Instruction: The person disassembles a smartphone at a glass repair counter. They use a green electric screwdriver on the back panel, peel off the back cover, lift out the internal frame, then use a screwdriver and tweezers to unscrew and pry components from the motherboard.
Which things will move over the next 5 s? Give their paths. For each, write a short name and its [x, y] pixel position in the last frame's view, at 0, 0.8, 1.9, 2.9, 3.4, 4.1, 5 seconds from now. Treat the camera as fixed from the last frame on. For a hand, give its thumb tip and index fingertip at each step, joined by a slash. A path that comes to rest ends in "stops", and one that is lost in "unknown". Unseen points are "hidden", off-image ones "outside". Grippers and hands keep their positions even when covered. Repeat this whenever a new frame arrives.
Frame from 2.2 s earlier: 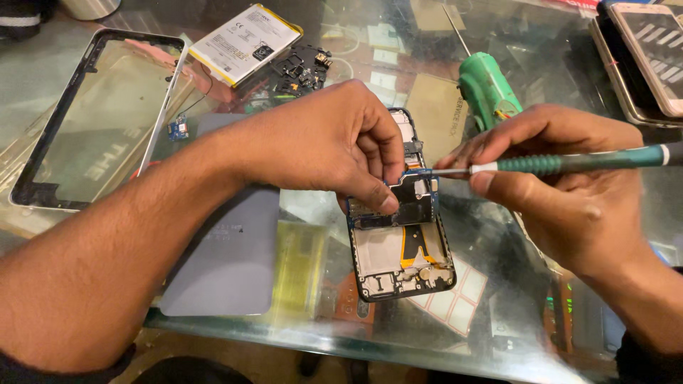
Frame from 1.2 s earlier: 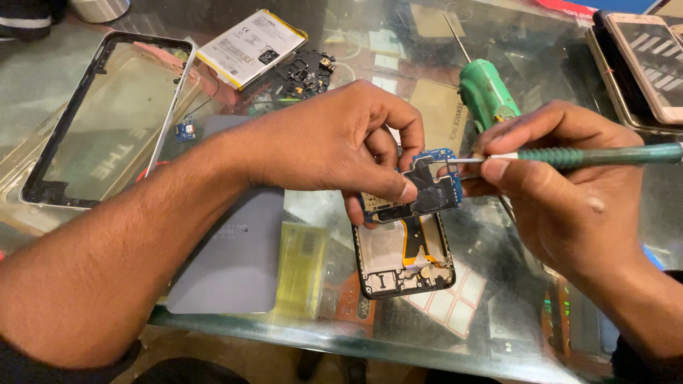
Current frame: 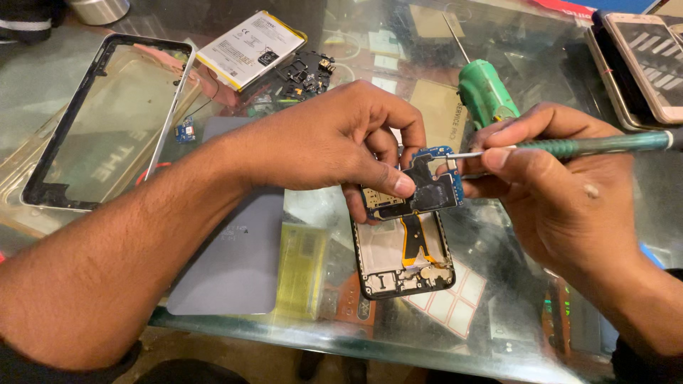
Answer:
blue phone motherboard with black shielding film: [420, 189] [419, 190] [420, 188] [419, 188] [419, 188] [411, 184] [398, 186]
slim green precision screwdriver: [560, 147] [560, 149] [563, 152] [563, 152] [562, 152] [564, 102] [475, 227]
left hand: [410, 192]/[402, 175] [410, 193]/[400, 177] [413, 194]/[401, 175] [412, 195]/[402, 179] [412, 195]/[402, 179] [405, 187]/[399, 174] [397, 184]/[394, 177]
right hand: [501, 151]/[498, 143] [499, 152]/[499, 145] [502, 153]/[504, 146] [502, 154]/[502, 150] [502, 154]/[500, 152] [490, 133]/[516, 72] [531, 221]/[559, 226]

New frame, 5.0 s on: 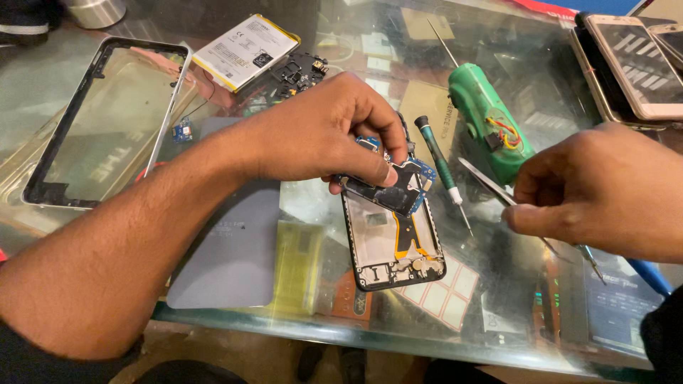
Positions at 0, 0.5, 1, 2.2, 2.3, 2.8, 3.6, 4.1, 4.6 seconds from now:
blue phone motherboard with black shielding film: [392, 183] [393, 186] [397, 155] [431, 175] [432, 174] [441, 183] stops
curved metal tweezers: [506, 201] [541, 138] [577, 147] [548, 146] [547, 143] [550, 142] [551, 144] stops
left hand: [390, 181]/[387, 175] [392, 183]/[394, 177] [390, 186]/[426, 125] [418, 190]/[443, 147] [428, 192]/[453, 146] [435, 199]/[445, 143] stops
right hand: [522, 218]/[549, 222] [492, 176]/[498, 144] [517, 153]/[530, 139] [480, 165]/[504, 138] [482, 163]/[506, 133] [491, 160]/[508, 143] [492, 163]/[517, 143] [492, 163]/[513, 140] [488, 163]/[514, 148]

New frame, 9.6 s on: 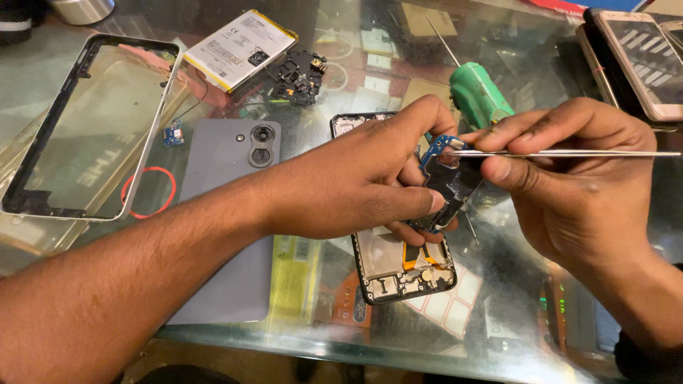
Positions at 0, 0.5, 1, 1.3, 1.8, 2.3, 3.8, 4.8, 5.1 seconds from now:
left hand: [439, 199]/[451, 146] [437, 198]/[449, 148] [437, 199]/[447, 149] [436, 199]/[443, 149] [435, 201]/[439, 156] [435, 200]/[438, 155] [437, 196]/[444, 150] stops
right hand: [496, 166]/[526, 154] [496, 167]/[524, 150] [495, 165]/[521, 150] [491, 164]/[516, 151] [490, 160]/[508, 155] [493, 163]/[512, 153] [490, 167]/[519, 154] [487, 169]/[515, 148] [488, 173]/[513, 151]

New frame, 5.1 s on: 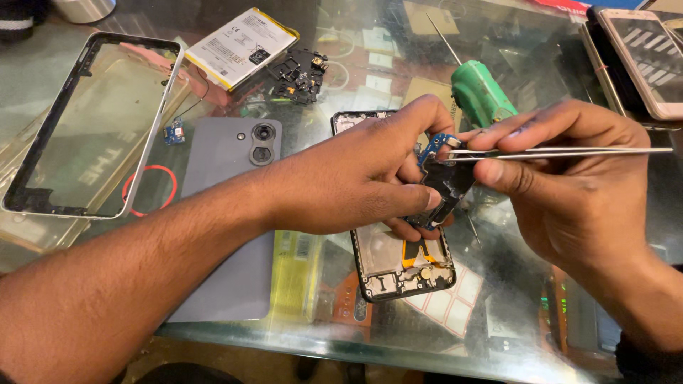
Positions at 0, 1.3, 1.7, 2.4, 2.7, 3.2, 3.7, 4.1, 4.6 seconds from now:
blue phone motherboard with black shielding film: [443, 180] [445, 182] [444, 181] [444, 182] [445, 183] [446, 183] [442, 171] [434, 158] [432, 154]
curved metal tweezers: [558, 153] [560, 155] [561, 153] [560, 153] [558, 153] [570, 146] [569, 137] [579, 136] [584, 132]
left hand: [434, 196]/[441, 148] [435, 194]/[442, 148] [435, 192]/[443, 148] [434, 193]/[444, 151] [437, 190]/[446, 151] [434, 193]/[445, 152] [427, 186]/[443, 138] [427, 147]/[440, 125] [426, 144]/[433, 123]
right hand: [489, 171]/[515, 150] [487, 175]/[514, 156] [492, 175]/[518, 150] [488, 173]/[513, 156] [489, 177]/[512, 155] [505, 174]/[524, 156] [516, 165]/[535, 137] [516, 156]/[551, 132] [511, 144]/[546, 125]

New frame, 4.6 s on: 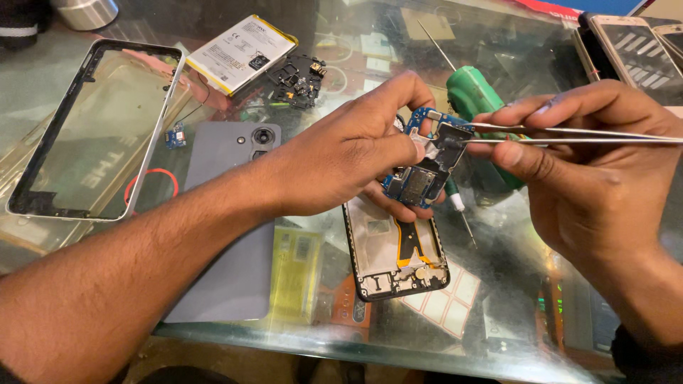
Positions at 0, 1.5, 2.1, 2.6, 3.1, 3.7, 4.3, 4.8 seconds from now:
blue phone motherboard with black shielding film: [429, 157] [415, 125] [424, 142] [425, 144] [425, 146] [428, 156] stops
curved metal tweezers: [576, 135] [574, 136] [566, 159] [557, 164] [556, 165] [567, 151] [550, 169] [555, 158]
left hand: [423, 148]/[430, 127] [410, 155]/[432, 62] [427, 186]/[463, 114] [426, 187]/[458, 115] [422, 188]/[459, 116] [422, 192]/[464, 125] [422, 192]/[462, 129] [422, 192]/[463, 130]
right hand: [506, 147]/[540, 128] [512, 142]/[546, 120] [480, 167]/[508, 141] [475, 171]/[502, 152] [477, 178]/[501, 157] [487, 167]/[518, 157] [470, 179]/[497, 164] [476, 177]/[501, 154]

